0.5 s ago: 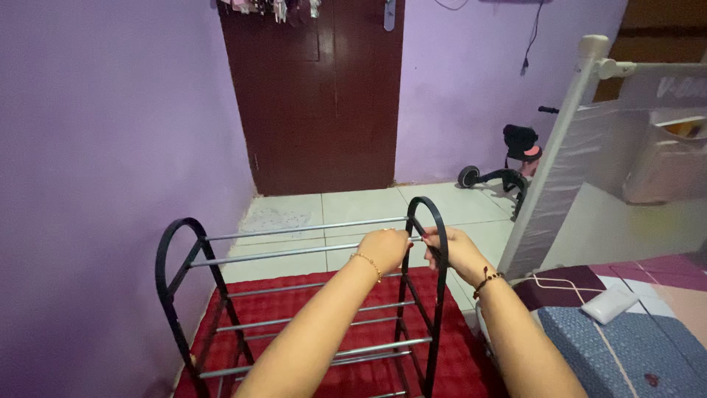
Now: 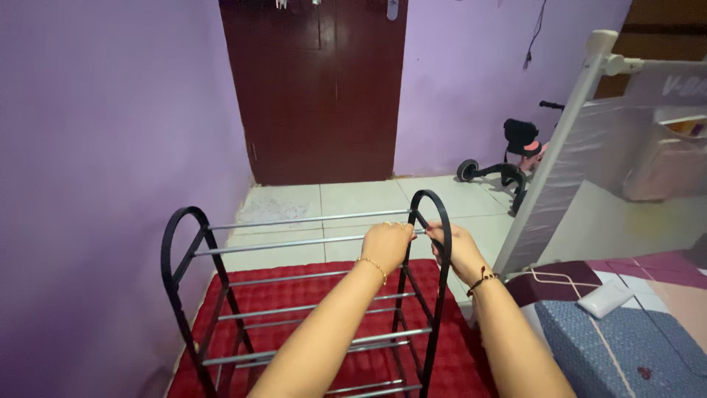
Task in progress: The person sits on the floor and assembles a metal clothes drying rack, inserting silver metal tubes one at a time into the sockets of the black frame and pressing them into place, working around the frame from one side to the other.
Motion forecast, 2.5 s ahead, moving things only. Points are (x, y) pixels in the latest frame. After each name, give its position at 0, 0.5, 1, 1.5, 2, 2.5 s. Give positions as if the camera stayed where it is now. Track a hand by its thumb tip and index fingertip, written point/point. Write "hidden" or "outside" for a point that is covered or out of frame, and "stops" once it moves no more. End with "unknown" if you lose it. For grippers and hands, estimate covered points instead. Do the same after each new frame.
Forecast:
silver metal tube: (309, 242) (331, 240) stops
black rack frame with silver rails: (309, 307) (333, 314) stops
left hand: (414, 237)/(404, 237) (336, 288)/(339, 251) outside/(153, 385) outside outside outside
right hand: (430, 230)/(424, 227) (494, 235)/(512, 216) (171, 387)/(153, 373) outside outside (145, 369)/(155, 336)

